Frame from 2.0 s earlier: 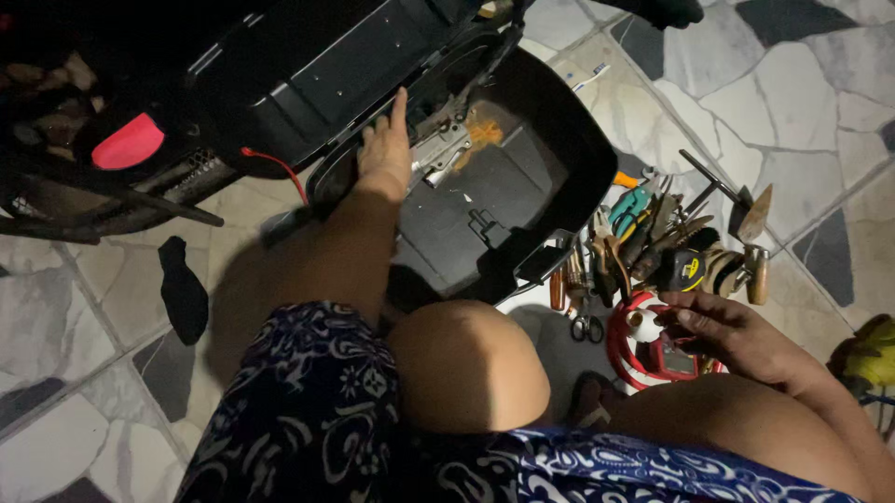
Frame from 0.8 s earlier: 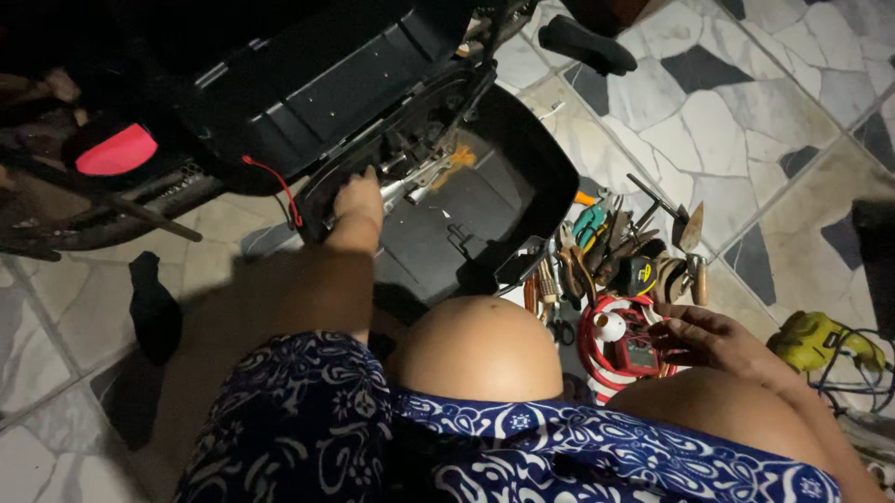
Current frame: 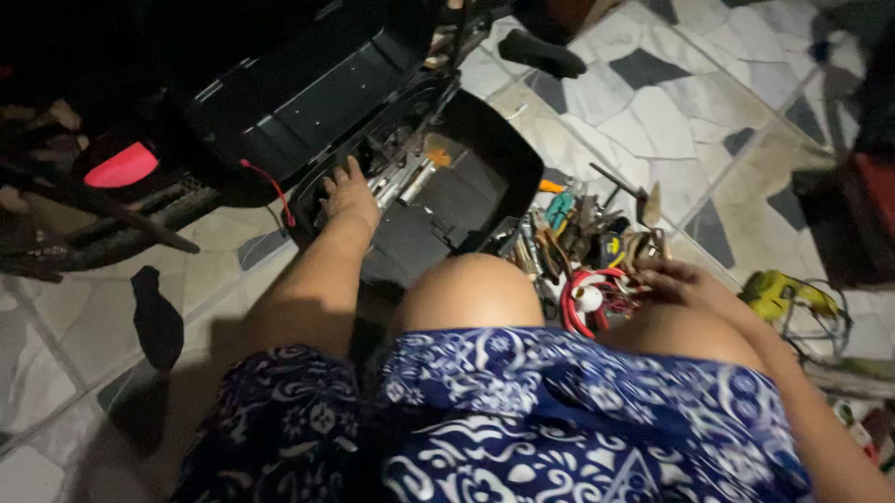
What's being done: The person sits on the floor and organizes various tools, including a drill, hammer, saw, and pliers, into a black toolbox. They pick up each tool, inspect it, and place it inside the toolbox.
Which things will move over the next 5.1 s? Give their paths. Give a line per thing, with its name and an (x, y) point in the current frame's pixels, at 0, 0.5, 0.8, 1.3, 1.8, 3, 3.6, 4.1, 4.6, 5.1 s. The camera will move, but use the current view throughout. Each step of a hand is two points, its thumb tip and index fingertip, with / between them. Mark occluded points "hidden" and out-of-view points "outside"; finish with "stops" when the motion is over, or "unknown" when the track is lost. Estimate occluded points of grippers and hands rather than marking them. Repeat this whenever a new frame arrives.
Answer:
left hand: (370, 207)/(347, 159) (487, 195)/(488, 105) (547, 214)/(580, 130) (536, 223)/(577, 154) (545, 217)/(598, 163) (559, 223)/(614, 166) (845, 400)/(848, 331) (785, 430)/(785, 408) (751, 429)/(751, 419) (751, 426)/(748, 429)
right hand: (649, 274)/(634, 266) (618, 297)/(614, 280) (607, 287)/(608, 277) (622, 282)/(615, 276) (624, 274)/(616, 268) outside (804, 465)/(820, 452) (838, 457)/(818, 421) outside outside

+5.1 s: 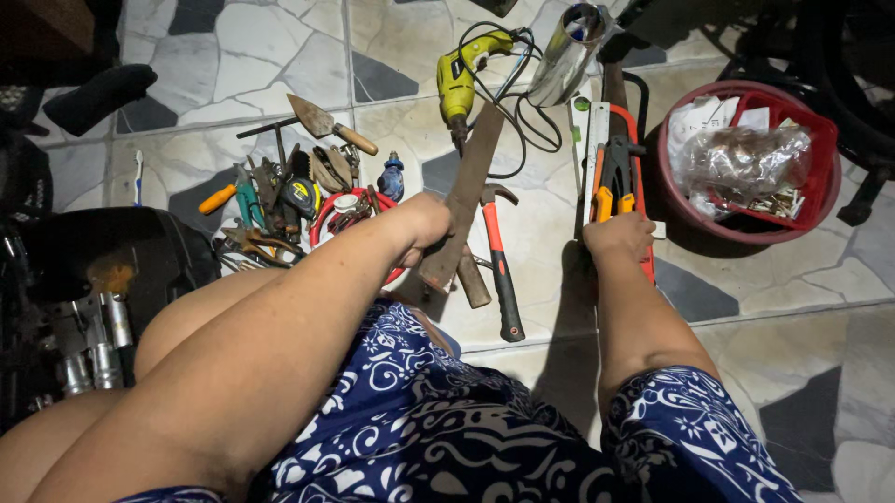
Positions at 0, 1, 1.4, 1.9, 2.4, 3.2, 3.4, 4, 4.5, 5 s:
long flat rusty metal file: (466, 193) (433, 144) (436, 151) (452, 177) (399, 165) (196, 132) (188, 149) (279, 125) (354, 127) (338, 140)
rivet gun with yellow-orange handles: (615, 182) (452, 140) (429, 155) (449, 181) (411, 166) (221, 139) (214, 155) (294, 131) (360, 129) (350, 139)
metal try square bunched with a thin orange and green tool: (594, 165) (594, 165) (594, 165) (600, 171) (605, 174) (377, 171) (343, 186) (368, 191) (403, 222) (403, 222)
left hand: (455, 225)/(464, 225) (471, 157)/(418, 178) (439, 180)/(410, 168) (460, 202)/(435, 199) (431, 181)/(433, 192) (255, 144)/(269, 155) (252, 161)/(267, 169) (320, 148)/(327, 159) (379, 142)/(384, 157) (372, 151)/(379, 160)
right hand: (593, 225)/(639, 221) (447, 201)/(465, 191) (425, 220)/(444, 196) (562, 234)/(604, 203) (599, 223)/(614, 203) (410, 254)/(400, 211) (384, 240)/(371, 212) (396, 235)/(399, 197) (588, 238)/(630, 221) (633, 253)/(653, 256)

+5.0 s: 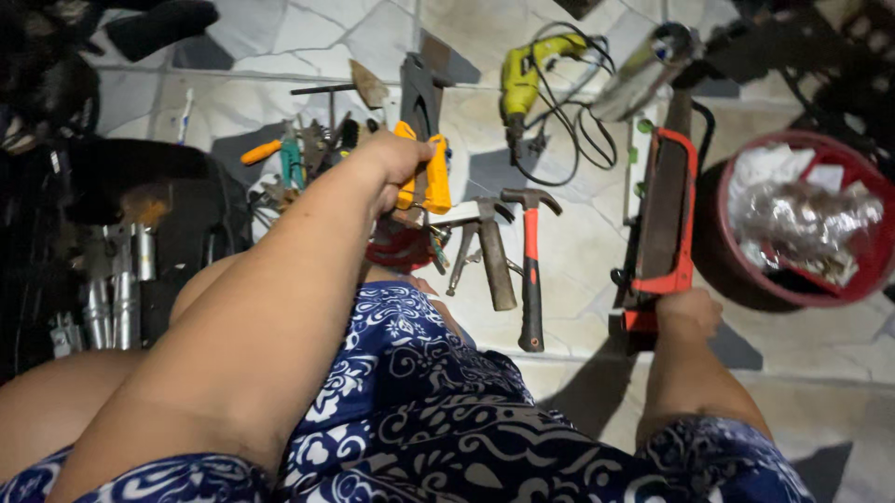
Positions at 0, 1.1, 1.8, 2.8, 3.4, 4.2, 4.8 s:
long flat rusty metal file: (424, 137) (420, 151) (311, 150) (23, 184) outside (55, 313) (136, 299)
rivet gun with yellow-orange handles: (421, 131) (419, 145) (312, 155) (36, 200) outside (69, 326) (144, 319)
red hacksaw: (673, 235) (604, 226) (392, 148) (92, 185) outside (113, 301) (176, 298)
left hand: (434, 145)/(437, 154) (432, 160)/(433, 172) (328, 172)/(337, 175) (47, 224)/(40, 216) outside (75, 352)/(67, 341) (138, 339)/(142, 328)
right hand: (670, 296)/(689, 302) (578, 276)/(568, 256) (410, 218)/(404, 217) (141, 247)/(131, 252) (0, 180)/outside (166, 351)/(165, 349) (221, 365)/(217, 360)

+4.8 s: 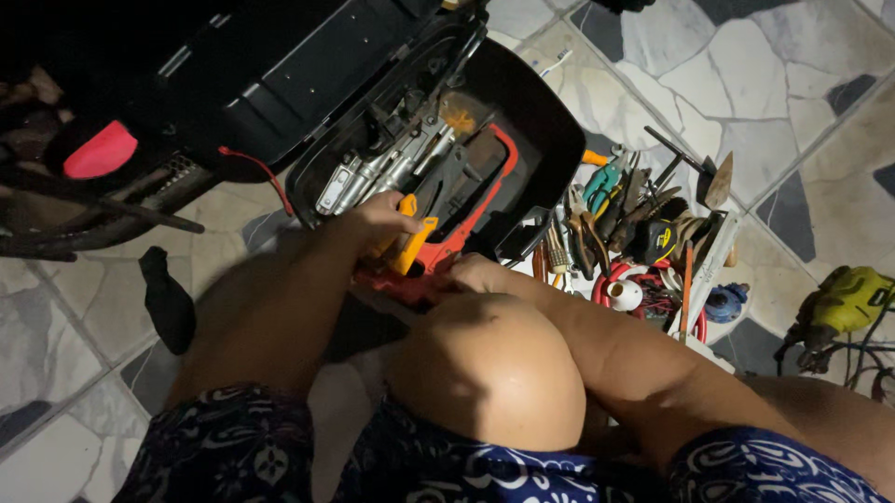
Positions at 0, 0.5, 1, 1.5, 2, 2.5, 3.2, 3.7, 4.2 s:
long flat rusty metal file: (445, 196) (454, 187) (439, 160) (437, 159) (464, 177) (458, 169) (473, 167) stops
rivet gun with yellow-orange handles: (424, 210) (433, 201) (411, 183) (413, 178) (456, 204) (441, 202) (460, 186) stops
red hacksaw: (459, 217) (465, 208) (445, 183) (446, 175) stops
left hand: (419, 227)/(416, 214) (423, 223)/(423, 209) (410, 208)/(406, 186) (403, 210)/(399, 176) (438, 229)/(440, 209) (423, 215)/(422, 196) (608, 264)/(618, 249) outside (807, 365)/(847, 318)
right hand: (436, 296)/(431, 284) (473, 281)/(462, 270) (509, 279)/(500, 268) (506, 277)/(495, 268) (510, 277)/(500, 265) (527, 280)/(519, 267) (745, 292)/(718, 265) outside/(887, 365) outside

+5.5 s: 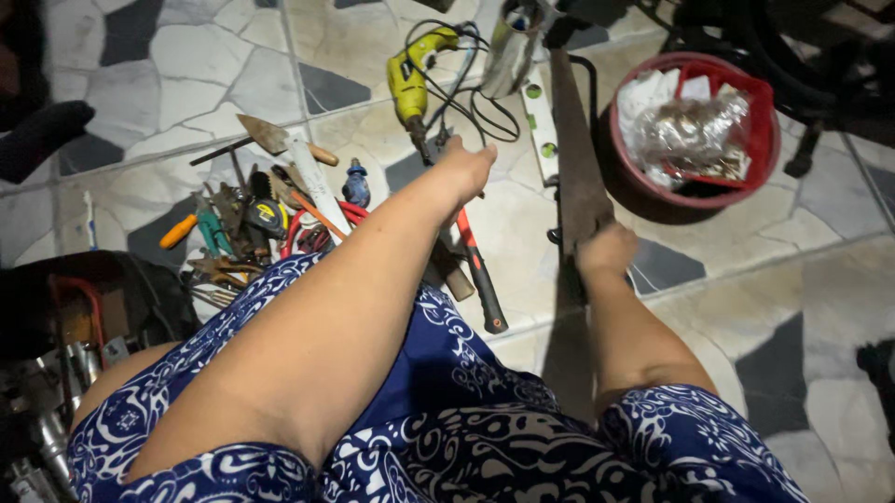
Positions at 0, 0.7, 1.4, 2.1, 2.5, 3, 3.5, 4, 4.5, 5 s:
large rusty hand saw: (580, 182) (570, 185) (500, 127) (240, 20) outside outside outside outside (16, 374) (16, 368)
left hand: (497, 144)/(455, 134) (474, 146)/(432, 129) (470, 174)/(450, 173) (219, 79)/(179, 61) outside outside outside outside outside outside
right hand: (588, 238)/(613, 229) (585, 262)/(595, 259) (512, 271)/(511, 252) (320, 185)/(313, 150) (141, 293)/(105, 267) (100, 374)/(62, 363) (147, 357)/(131, 347) (159, 344)/(155, 338) (162, 341)/(165, 330) (156, 345)/(161, 335)

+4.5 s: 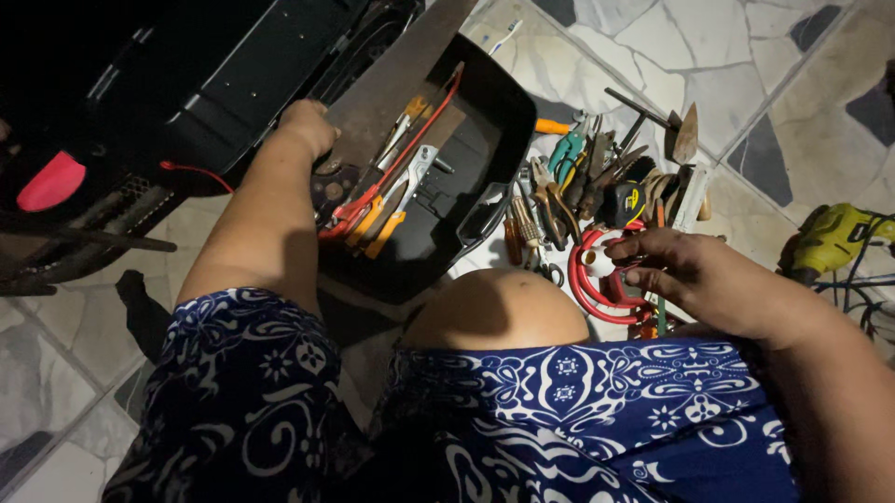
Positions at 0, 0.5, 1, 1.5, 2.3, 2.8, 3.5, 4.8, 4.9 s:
left hand: (340, 136)/(330, 117) (346, 139)/(319, 98) (414, 152)/(381, 87) (579, 154)/(565, 64) (874, 356)/outside (884, 395)/outside (859, 386)/(892, 303) outside outside
right hand: (627, 277)/(611, 258) (625, 278)/(614, 263) (628, 264)/(620, 239) (675, 244)/(686, 208) (812, 393)/(835, 394) (815, 493)/outside (825, 492)/outside outside outside/(880, 365)

